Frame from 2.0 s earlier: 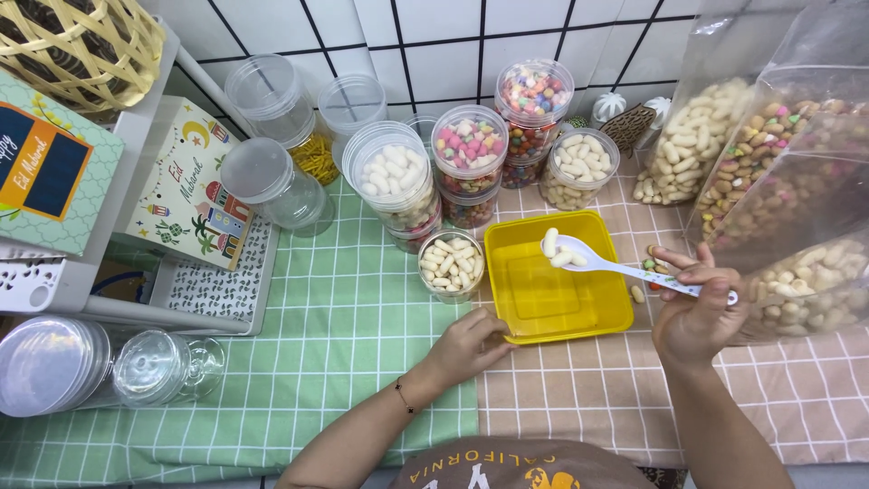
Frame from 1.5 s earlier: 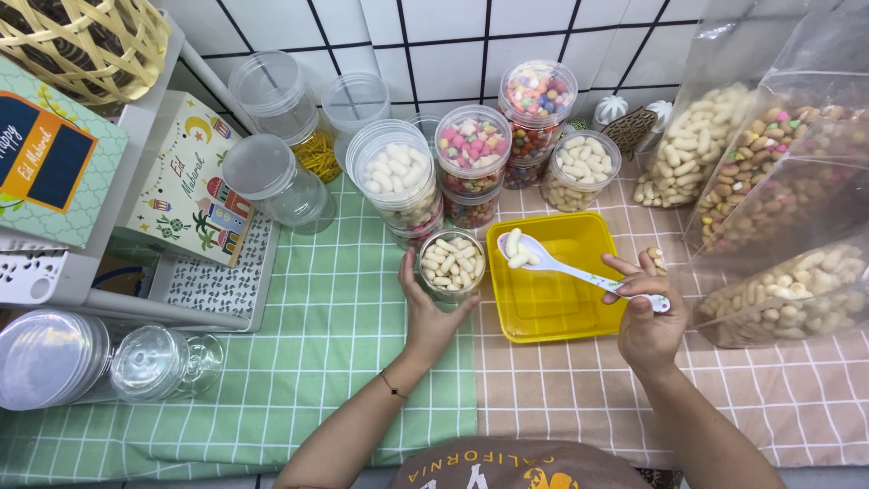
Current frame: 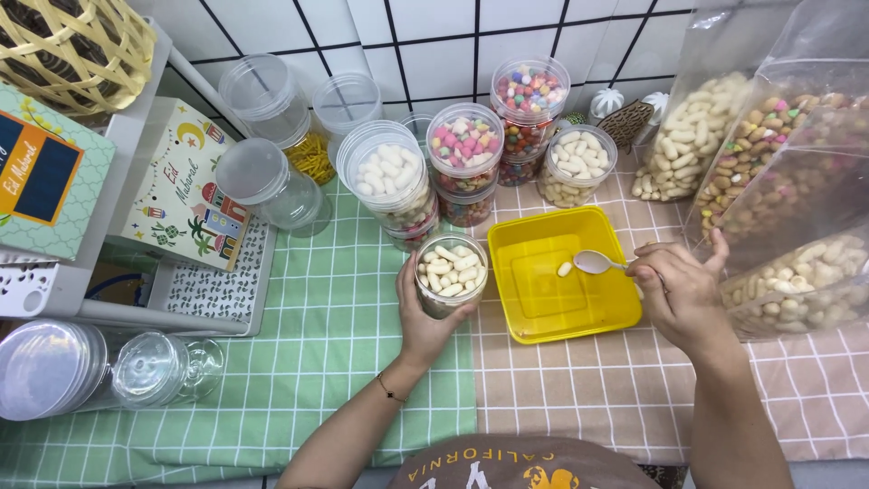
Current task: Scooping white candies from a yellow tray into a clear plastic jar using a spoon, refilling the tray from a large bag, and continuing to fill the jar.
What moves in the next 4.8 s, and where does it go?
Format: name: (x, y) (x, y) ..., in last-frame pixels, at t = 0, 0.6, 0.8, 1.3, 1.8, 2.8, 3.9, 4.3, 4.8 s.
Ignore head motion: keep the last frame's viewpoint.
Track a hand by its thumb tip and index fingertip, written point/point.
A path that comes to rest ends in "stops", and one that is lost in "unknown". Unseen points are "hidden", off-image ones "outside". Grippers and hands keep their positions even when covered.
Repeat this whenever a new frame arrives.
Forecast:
yellow plastic tray: (562, 273) (557, 278) (554, 280) (558, 280) (563, 283) (567, 278) (581, 288) stops
white patterned spoon: (618, 266) (580, 280) (569, 305) (566, 300) (525, 273) (605, 286) (589, 327) stops
clear plastic jar lid: (382, 162) (382, 162) (382, 162) (382, 162) (382, 162) (382, 162) (418, 171) (393, 175) (540, 350)
left hand: (472, 306)/(412, 256) (474, 309)/(415, 257) (474, 310)/(414, 257) (478, 314)/(414, 256) (482, 317)/(424, 254) (461, 297)/(445, 267) (408, 203)/(394, 197) (397, 212)/(378, 203) (551, 388)/(540, 369)
right hand: (639, 268)/(628, 275) (616, 273)/(602, 287) (607, 290)/(597, 308) (628, 267)/(600, 294) (573, 318)/(563, 310) (617, 243)/(610, 221) (606, 262)/(600, 246) (613, 267)/(610, 249) (528, 406)/(546, 328)

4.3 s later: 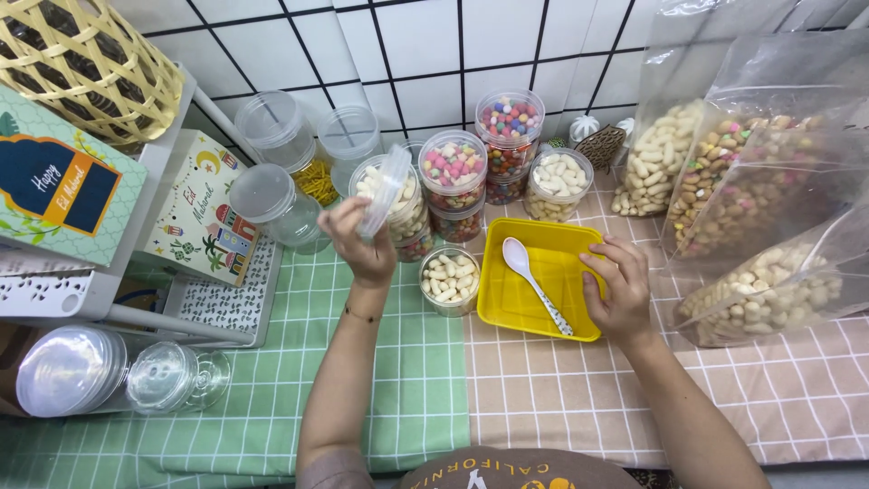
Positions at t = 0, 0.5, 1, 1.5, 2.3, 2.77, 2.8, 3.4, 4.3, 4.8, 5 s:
clear jar of white candies: (449, 281) (449, 281) (443, 281) (492, 312) (505, 329) (497, 314) (497, 313) (502, 316) (466, 293) (469, 298) (481, 315)
clear plastic jar lid: (384, 192) (519, 348) (560, 305) (504, 300) (519, 320) (504, 312) (505, 311) (509, 312) (469, 288) (473, 294) (482, 311)
left hand: (387, 223)/(369, 215) (529, 384)/(519, 366) (461, 314)/(417, 254) (505, 350)/(472, 264) (518, 378)/(475, 282) (509, 363)/(460, 273) (511, 361)/(461, 272) (515, 368)/(461, 280) (488, 330)/(406, 282) (490, 336)/(407, 282) (494, 370)/(422, 279)
right hand: (584, 272)/(580, 255) (507, 401)/(519, 324) (571, 343)/(553, 257) (505, 347)/(465, 278) (504, 354)/(505, 286) (532, 336)/(512, 273) (529, 345)/(503, 272) (571, 324)/(541, 252) (474, 459)/(462, 421) (476, 421)/(452, 387) (488, 364)/(484, 299)

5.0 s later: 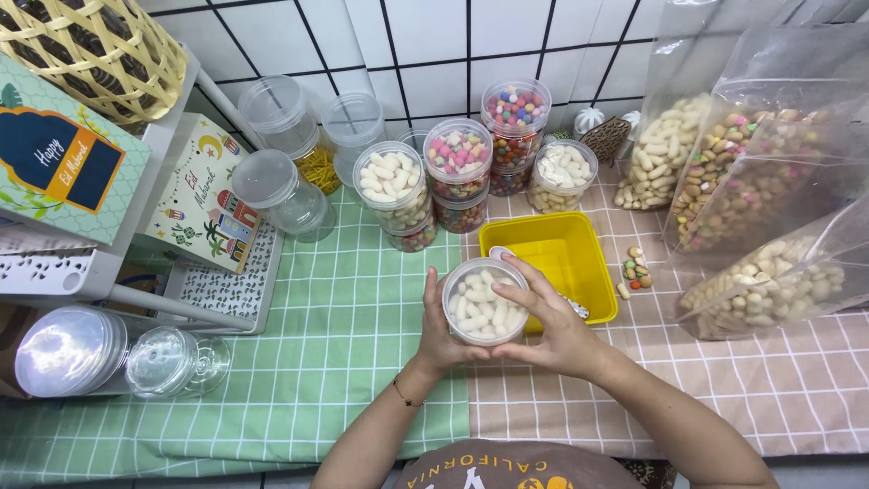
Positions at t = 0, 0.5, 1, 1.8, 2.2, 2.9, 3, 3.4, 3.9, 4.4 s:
yellow plastic tray: (549, 269) (549, 269) (529, 258) (520, 270) stops
clear jar of white candies: (485, 304) (612, 146) (573, 144) stops
clear plastic jar lid: (486, 300) (628, 130) (579, 129) stops
clear zip bag for white candies: (770, 277) (770, 277) (770, 277) (770, 277) (770, 277) (724, 268) (662, 302) (593, 336) (611, 334) (657, 213)
left hand: (497, 359)/(425, 268) (532, 365)/(521, 289) (495, 317)/(481, 312) (484, 301)/(475, 292) (471, 294)/(466, 297) (472, 310)/(473, 296) (484, 319)/(484, 298) (544, 401)/(536, 353) (567, 317)/(562, 312) (506, 263)/(503, 224)
right hand: (491, 353)/(489, 288) (595, 165)/(642, 129) (564, 183)/(614, 135) (567, 251)/(564, 237) (609, 291)/(608, 279) (714, 308)/(794, 272) (687, 356)/(719, 290) (637, 378)/(619, 312) (672, 402)/(714, 308) (744, 248)/(760, 206)

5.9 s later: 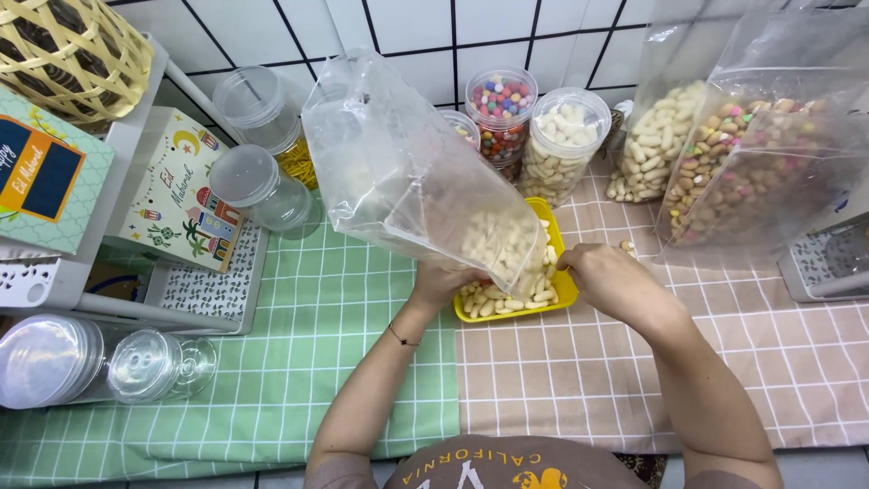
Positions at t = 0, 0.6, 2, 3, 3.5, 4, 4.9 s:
white patterned spoon: hidden hidden hidden (538, 251) (562, 232) (617, 250) hidden
clear zip bag for white candies: (421, 177) (398, 174) (338, 185) (291, 204) (307, 190) (439, 214) (525, 317)
left hand: (495, 269)/(478, 258) (474, 265)/(457, 227) (401, 298)/(392, 265) (416, 238)/(404, 190) (448, 263)/(366, 193) (420, 325)/(482, 235) (377, 268)/(436, 216)
right hand: (575, 271)/(563, 269) (541, 275)/(542, 276) (538, 276)/(535, 270) (555, 265)/(548, 246) (579, 246)/(573, 244) (657, 201)/(654, 188) (559, 286)/(577, 289)

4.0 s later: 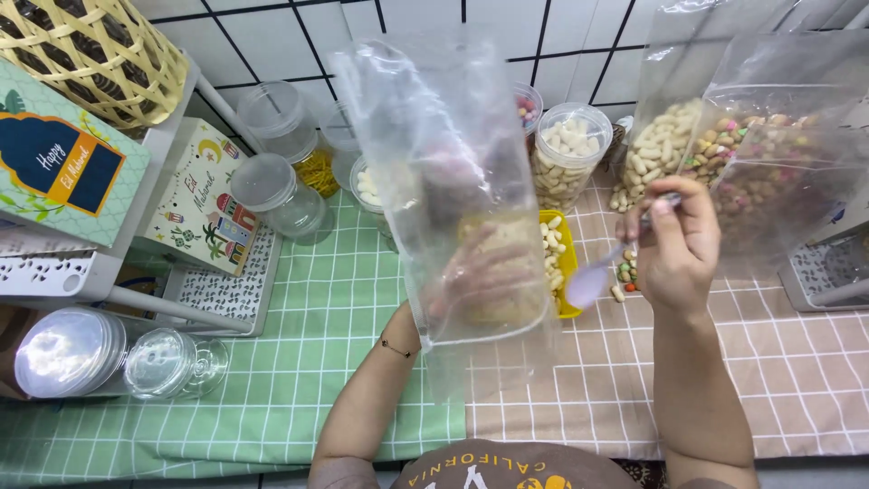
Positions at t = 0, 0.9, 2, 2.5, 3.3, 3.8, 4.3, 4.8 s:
white patterned spoon: (619, 251) hidden (643, 201) hidden hidden (751, 283) (610, 297) (595, 303)
clear zip bag for white candies: (451, 211) (531, 310) (574, 344) (627, 248) (633, 333) (678, 391) (477, 371) (478, 375)
left hand: (431, 317)/(490, 233) (391, 262)/(446, 217) (484, 280)/(517, 260) (401, 257)/(422, 227) (485, 311)/(498, 303) (488, 437)/(476, 438) (554, 352)/(580, 332) (599, 343)/(598, 329)
right hand: (656, 203)/(653, 191) (564, 283)/(581, 287) (518, 306)/(539, 246) (703, 147)/(726, 185) (826, 260)/(799, 311) (762, 352)/(833, 354) (666, 363)/(619, 341) (636, 363)/(597, 350)

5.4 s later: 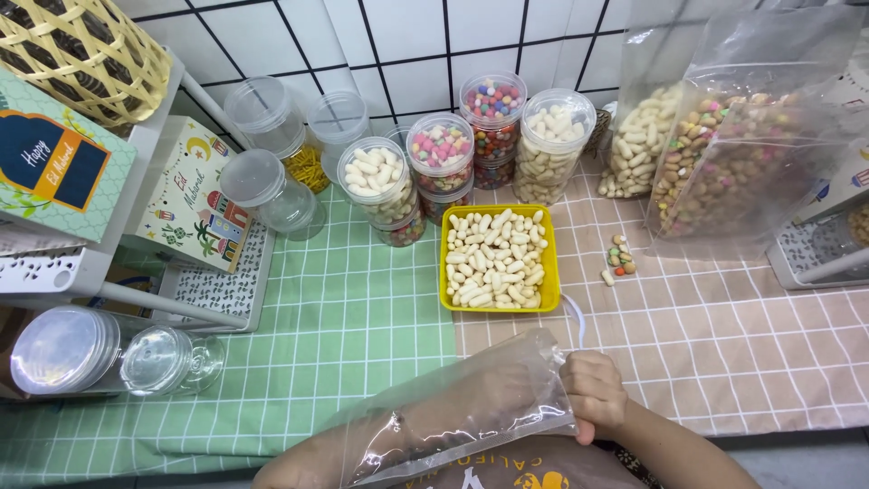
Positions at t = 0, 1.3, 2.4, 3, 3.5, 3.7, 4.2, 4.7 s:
white patterned spoon: (580, 340) (571, 319) (517, 349) (523, 347) (480, 355) (511, 380) (466, 365) (503, 349)
clear zip bag for white candies: (448, 414) (439, 390) (383, 422) (376, 404) (367, 421) (379, 424) (388, 426) (363, 383)
left hand: (532, 402)/(552, 398) (540, 378)/(553, 388) outside/(220, 433) (354, 389)/(405, 316) (348, 427)/(384, 353) (365, 452)/(370, 396) (412, 406)/(415, 397) (390, 358)/(338, 276)
right hand: (582, 444)/(560, 405) (577, 378)/(569, 371) (447, 389)/(452, 397) (457, 367)/(423, 355) (457, 361)/(459, 286) (448, 355)/(437, 301) (433, 396)/(414, 314) (470, 388)/(451, 310)

